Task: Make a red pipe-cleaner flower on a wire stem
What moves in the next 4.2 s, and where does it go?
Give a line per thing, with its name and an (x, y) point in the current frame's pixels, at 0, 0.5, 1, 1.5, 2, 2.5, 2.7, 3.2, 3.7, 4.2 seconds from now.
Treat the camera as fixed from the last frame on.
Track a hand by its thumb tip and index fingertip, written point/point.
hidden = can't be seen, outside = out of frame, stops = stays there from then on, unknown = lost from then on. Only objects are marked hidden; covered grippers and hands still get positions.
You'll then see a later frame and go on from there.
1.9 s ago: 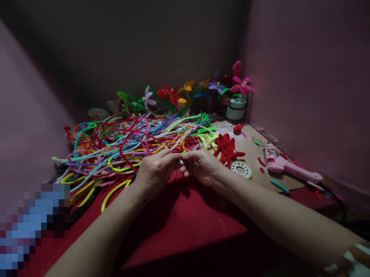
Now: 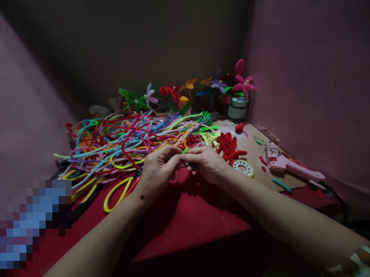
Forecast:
short green pipe cleaner piece: (184, 152) (184, 151) (183, 153) (183, 156) (182, 159) (182, 163) (181, 162) (181, 157) (180, 164) (180, 157)
left hand: (181, 157)/(184, 156) (182, 154)/(183, 156) (183, 158)/(185, 151) (179, 166)/(187, 164) (180, 165)/(183, 166) (181, 163)/(179, 169) (182, 164)/(177, 170) (181, 157)/(180, 148) (179, 168)/(175, 175) (173, 152)/(175, 156)
right hand: (180, 158)/(181, 162) (182, 155)/(184, 161) (184, 159)/(188, 166) (190, 162)/(193, 166) (186, 163)/(192, 169) (183, 164)/(187, 173) (186, 164)/(186, 172) (183, 158)/(189, 167) (181, 168)/(185, 174) (187, 158)/(188, 167)

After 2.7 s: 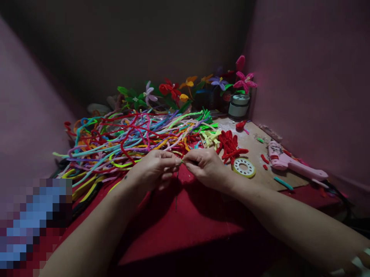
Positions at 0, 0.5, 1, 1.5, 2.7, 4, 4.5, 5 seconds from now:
left hand: (182, 162)/(177, 169) (181, 155)/(180, 147) (179, 167)/(175, 174) (173, 151)/(175, 154) (183, 165)/(183, 166) (179, 154)/(173, 161) (185, 155)/(182, 165) (184, 155)/(182, 158)
right hand: (187, 162)/(186, 171) (183, 157)/(189, 166) (182, 166)/(185, 172) (188, 157)/(188, 166) (186, 162)/(186, 168) (181, 162)/(181, 155) (182, 154)/(185, 156) (183, 156)/(184, 156)

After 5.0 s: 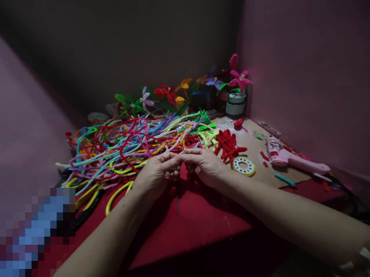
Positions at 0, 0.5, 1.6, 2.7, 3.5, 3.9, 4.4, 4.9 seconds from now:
wire stem with pale stamens: (178, 177) (178, 169) (178, 179) (169, 179) (174, 163) (171, 177) (180, 167) (179, 165)
yellow tape roll with white spool: (243, 165) (243, 165) (250, 176) (183, 181) (190, 177) (195, 173) stops
left hand: (181, 157)/(180, 160) (181, 160)/(183, 163) (183, 160)/(182, 161) (182, 160)/(182, 164) (178, 155)/(180, 161) (172, 151)/(173, 153) (181, 157)/(180, 159) (181, 160)/(181, 163)
right hand: (180, 159)/(182, 159) (179, 158)/(183, 156) (254, 181)/(247, 178) (187, 175)/(185, 161) (178, 161)/(185, 161) (183, 156)/(186, 161) (182, 156)/(185, 159) (179, 159)/(184, 162)

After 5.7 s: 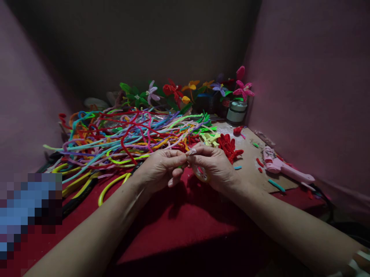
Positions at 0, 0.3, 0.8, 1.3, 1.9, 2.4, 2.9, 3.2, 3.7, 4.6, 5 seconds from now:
wire stem with pale stamens: (187, 158) (186, 158) (188, 157) (188, 156) (187, 158) (189, 157) (187, 158) (181, 162) (177, 171) (179, 172) (184, 163)
short green pipe cleaner piece: (182, 166) (187, 155) hidden hidden (188, 157) hidden hidden hidden hidden hidden (188, 156)
left hand: (190, 157)/(183, 166) (192, 158)/(189, 155) (188, 158)/(192, 162) (188, 152)/(189, 159) (191, 155)/(192, 161) (191, 154)/(192, 162) (187, 153)/(188, 160) (185, 154)/(185, 161) (182, 148)/(184, 156) (188, 152)/(188, 155) (190, 153)/(189, 157)
right hand: (189, 157)/(191, 155) (190, 153)/(193, 153) (190, 153)/(193, 151) (190, 153)/(190, 151) (191, 155)/(190, 152) (191, 155)/(191, 134) (187, 157)/(190, 143) (187, 158)/(189, 155) (189, 158)/(191, 156) (191, 157)/(188, 150) (191, 157)/(187, 142)

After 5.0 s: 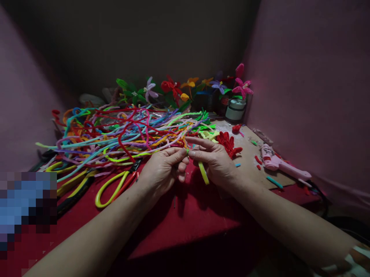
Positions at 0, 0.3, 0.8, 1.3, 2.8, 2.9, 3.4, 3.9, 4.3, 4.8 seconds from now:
wire stem with pale stamens: (184, 160) (187, 157) (189, 157) (188, 156) (190, 155) (191, 153) (188, 153) (188, 156) stops
yellow tape roll with white spool: (203, 173) (207, 173) (208, 175) (205, 174) (207, 172) (207, 173) (200, 176) (201, 173) (202, 174) (198, 179)
left hand: (190, 150)/(188, 155) (191, 153)/(191, 159) (190, 154)/(188, 164) (189, 152)/(187, 160) (194, 158)/(188, 146) (190, 159)/(192, 153) (184, 159)/(187, 155) (192, 155)/(190, 160) (192, 158)/(189, 165) (192, 162)/(190, 161)
right hand: (190, 154)/(187, 139) (191, 153)/(187, 137) (190, 158)/(188, 147) (189, 157)/(192, 149) (193, 153)/(196, 151) (192, 155)/(196, 153) (188, 156)/(191, 151) (191, 155)/(194, 150) (193, 158)/(195, 153) (189, 160)/(191, 154)

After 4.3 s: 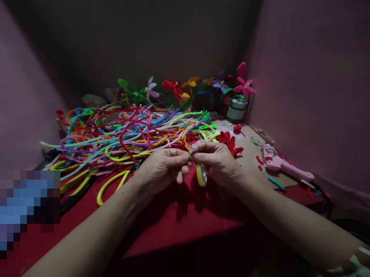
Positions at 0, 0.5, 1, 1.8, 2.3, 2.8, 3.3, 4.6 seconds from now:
short green pipe cleaner piece: hidden hidden hidden (188, 156) (188, 154) (188, 153) hidden (194, 151)
yellow tape roll with white spool: (201, 174) (198, 179) (202, 179) (199, 175) (201, 174) (200, 173) (201, 172) (207, 165)
left hand: (192, 158)/(188, 164) (192, 162)/(190, 161) (190, 163)/(191, 165) (190, 156)/(188, 167) (186, 160)/(188, 162) (189, 154)/(191, 159) (190, 154)/(189, 164) (171, 165)/(167, 175)
right hand: (192, 158)/(195, 153) (189, 160)/(190, 154) (188, 158)/(193, 155) (189, 156)/(194, 153) (190, 156)/(192, 152) (190, 156)/(192, 152) (191, 155)/(193, 153) (197, 149)/(199, 146)

